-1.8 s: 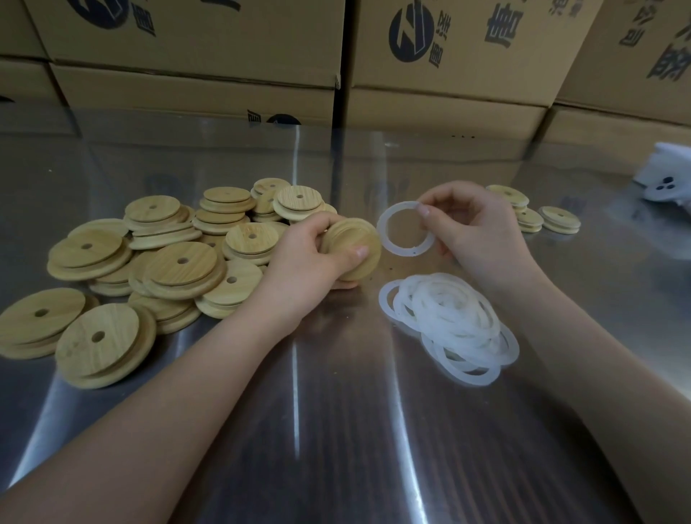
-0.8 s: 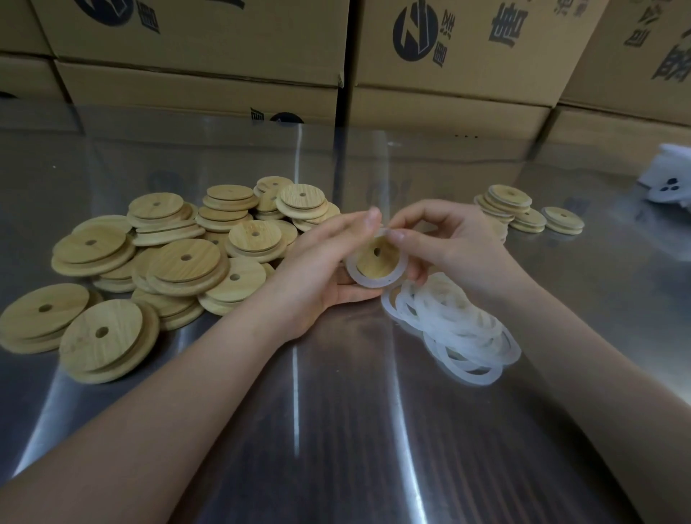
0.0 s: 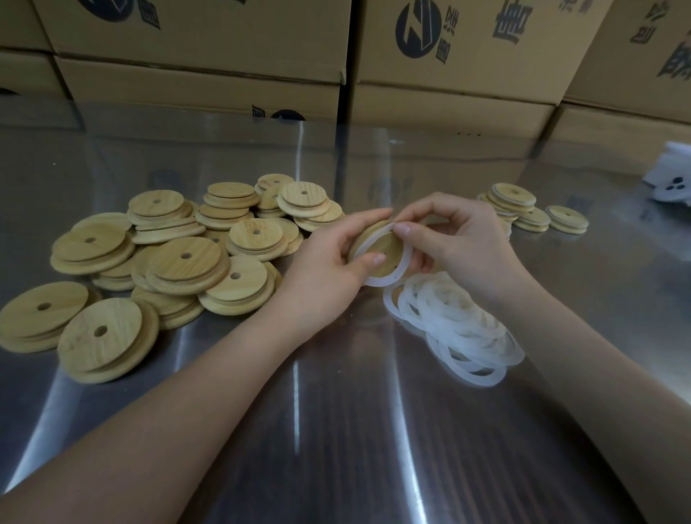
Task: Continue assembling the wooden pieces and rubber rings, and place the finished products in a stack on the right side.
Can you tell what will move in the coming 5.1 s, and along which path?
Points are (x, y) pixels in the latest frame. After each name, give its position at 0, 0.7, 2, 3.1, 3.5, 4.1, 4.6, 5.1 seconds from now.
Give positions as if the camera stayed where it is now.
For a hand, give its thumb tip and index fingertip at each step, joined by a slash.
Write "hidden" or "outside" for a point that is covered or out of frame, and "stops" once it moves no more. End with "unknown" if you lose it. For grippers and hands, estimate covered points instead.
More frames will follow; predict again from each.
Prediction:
round wooden lid with hole: (378, 251) (381, 252) (378, 245) (375, 235) (374, 239) (360, 226) (359, 233) (363, 234)
translucent white rubber ring: (382, 255) (386, 256) (384, 251) (377, 239) (378, 244) (366, 240) stops
left hand: (376, 258)/(389, 209) (387, 250)/(396, 211) (382, 236)/(374, 227) (369, 232)/(385, 207) (369, 237)/(379, 193) (373, 235)/(375, 210) (378, 242)/(377, 207) (372, 246)/(381, 207)
right hand: (395, 226)/(394, 228) (396, 228)/(400, 233) (400, 227)/(398, 224) (400, 223)/(400, 224) (403, 231)/(403, 233) (388, 231)/(391, 229) (386, 237)/(384, 234) (391, 235)/(391, 235)

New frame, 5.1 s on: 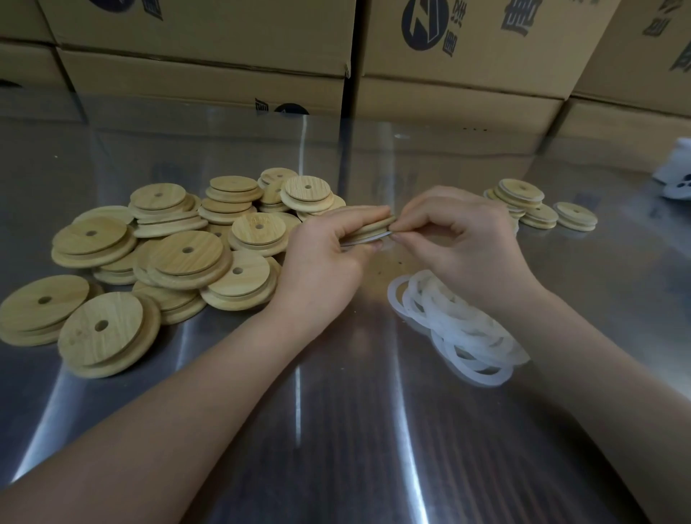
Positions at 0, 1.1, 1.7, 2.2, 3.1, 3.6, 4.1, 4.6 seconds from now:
left hand: (376, 241)/(387, 202) (374, 242)/(370, 229) (359, 245)/(367, 228) (375, 242)/(364, 226) (378, 240)/(374, 226) (366, 241)/(370, 226) (377, 236)/(370, 220) (385, 235)/(385, 209)

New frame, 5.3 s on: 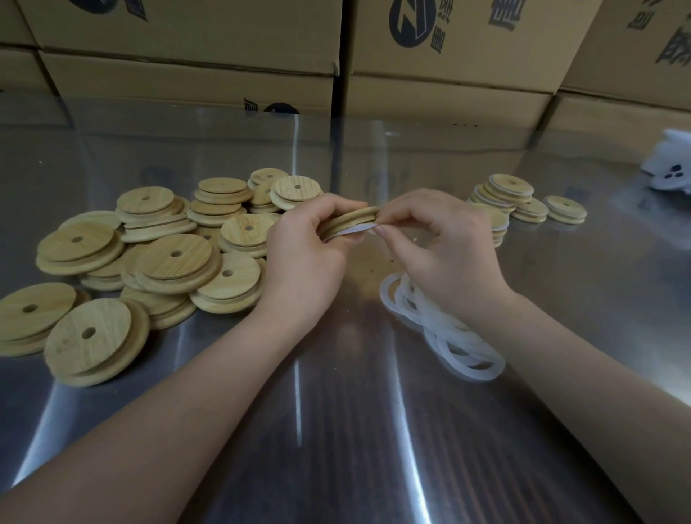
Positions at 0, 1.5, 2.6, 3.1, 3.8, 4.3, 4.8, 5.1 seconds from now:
round wooden lid with hole: (348, 221) (350, 221) (357, 229) (358, 232) stops
left hand: (360, 233)/(372, 209) (363, 220)/(354, 211) (376, 239)/(385, 214) (375, 239)/(385, 215) (375, 237)/(383, 210) (374, 236)/(381, 211) stops

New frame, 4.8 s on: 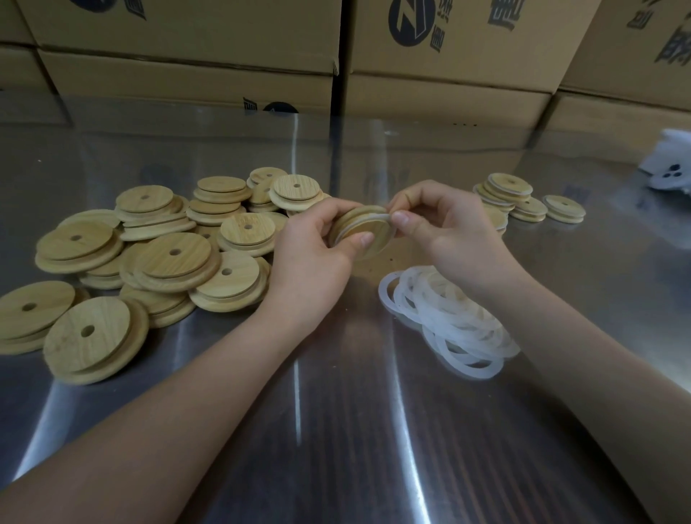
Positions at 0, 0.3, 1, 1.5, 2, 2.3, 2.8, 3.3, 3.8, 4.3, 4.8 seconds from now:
round wooden lid with hole: (361, 229) (360, 232) (358, 235) (353, 224) (357, 228) (373, 219) (472, 199) (484, 202) (485, 203) (488, 201) (495, 195)
translucent white rubber ring: (363, 230) (361, 233) (359, 236) (353, 226) (357, 229) (373, 220) (472, 203) (484, 206) (485, 206) (488, 203) (495, 198)
left hand: (372, 233)/(377, 209) (372, 236)/(378, 213) (369, 235)/(370, 207) (354, 219)/(355, 186) (357, 221)/(358, 190) (366, 220)/(350, 183) (357, 234)/(373, 225) (356, 236)/(375, 226) (354, 236)/(374, 227) (348, 236)/(372, 228) (349, 239)/(375, 236)
right hand: (392, 217)/(389, 220) (390, 219)/(389, 223) (388, 219)/(388, 221) (388, 218)/(385, 221) (384, 220)/(385, 221) (396, 211)/(401, 189) (493, 191)/(488, 185) (489, 202)/(499, 195) (455, 216)/(493, 197) (461, 219)/(500, 198) (484, 224)/(517, 192)

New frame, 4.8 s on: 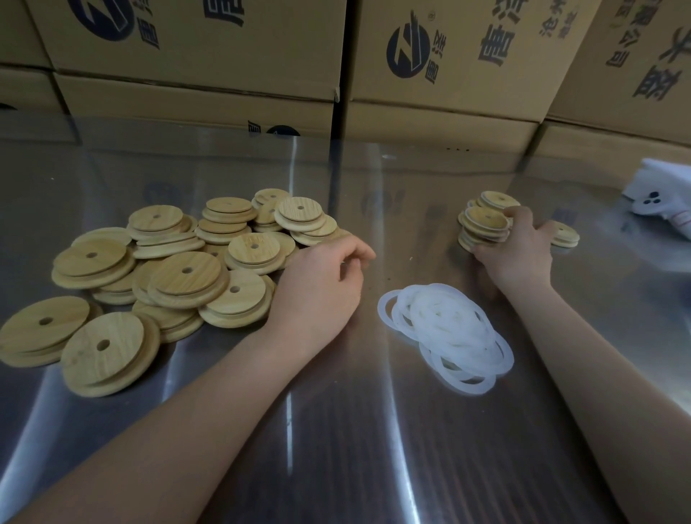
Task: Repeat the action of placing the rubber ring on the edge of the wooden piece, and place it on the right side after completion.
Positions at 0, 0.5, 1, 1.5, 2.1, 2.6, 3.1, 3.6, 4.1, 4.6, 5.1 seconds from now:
round wooden lid with hole: (255, 251) hidden hidden hidden (338, 236) (349, 256) (351, 260) (363, 259) (373, 261) (377, 260) (376, 255)
translucent white rubber ring: hidden hidden hidden (424, 303) (414, 280) (405, 268) (402, 280) (385, 283) (378, 266) stops
left hand: (351, 260)/(374, 257) (308, 257)/(299, 233) (287, 257)/(280, 240) (289, 253)/(281, 228) (361, 246)/(333, 208) (381, 243)/(346, 247) (352, 220)/(360, 235) (343, 201)/(372, 232) (380, 269)/(385, 233) (374, 265)/(377, 219) (375, 260)/(387, 225)
right hand: (476, 246)/(507, 217) (426, 245)/(417, 246) (407, 287)/(399, 291) (405, 279)/(406, 281) (410, 255)/(410, 256) (411, 243)/(411, 242) (401, 261)/(403, 263) (392, 257)/(394, 257) (388, 240)/(387, 236) (392, 237)/(392, 233) (397, 234)/(399, 234)

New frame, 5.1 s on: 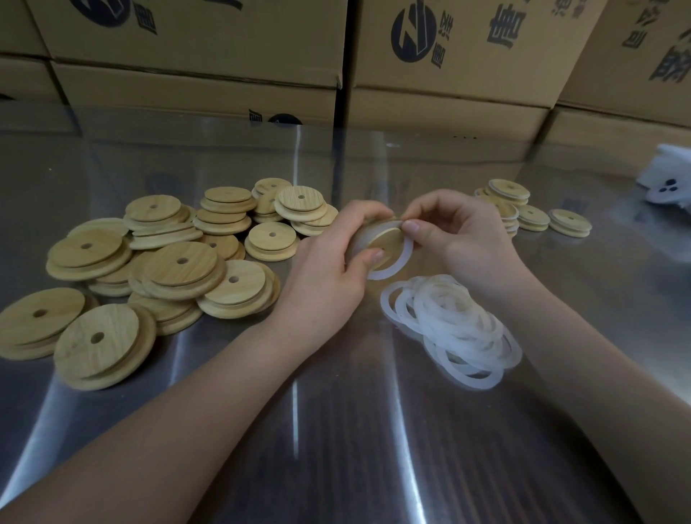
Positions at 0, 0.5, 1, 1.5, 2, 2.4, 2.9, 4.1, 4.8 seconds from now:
round wooden lid with hole: (378, 244) (386, 246) (369, 234) (368, 231) (361, 239) (357, 229) stops
translucent white rubber ring: (382, 251) (389, 253) (368, 238) (369, 237) (367, 245) (364, 237) (353, 239) (363, 239) (357, 239)
left hand: (377, 250)/(390, 214) (380, 248)/(404, 214) (365, 237)/(378, 212) (357, 233)/(371, 212) (378, 243)/(381, 219) (372, 244)/(360, 224) (371, 239)/(371, 224) (381, 243)/(369, 223) (353, 245)/(365, 233)
right hand: (400, 223)/(403, 223) (404, 224)/(405, 223) (392, 230)/(392, 225) (396, 229)/(397, 232) (391, 235)/(393, 232) (384, 240)/(386, 230) (381, 233)/(382, 236) (385, 237)/(387, 236) (384, 239)/(388, 239)

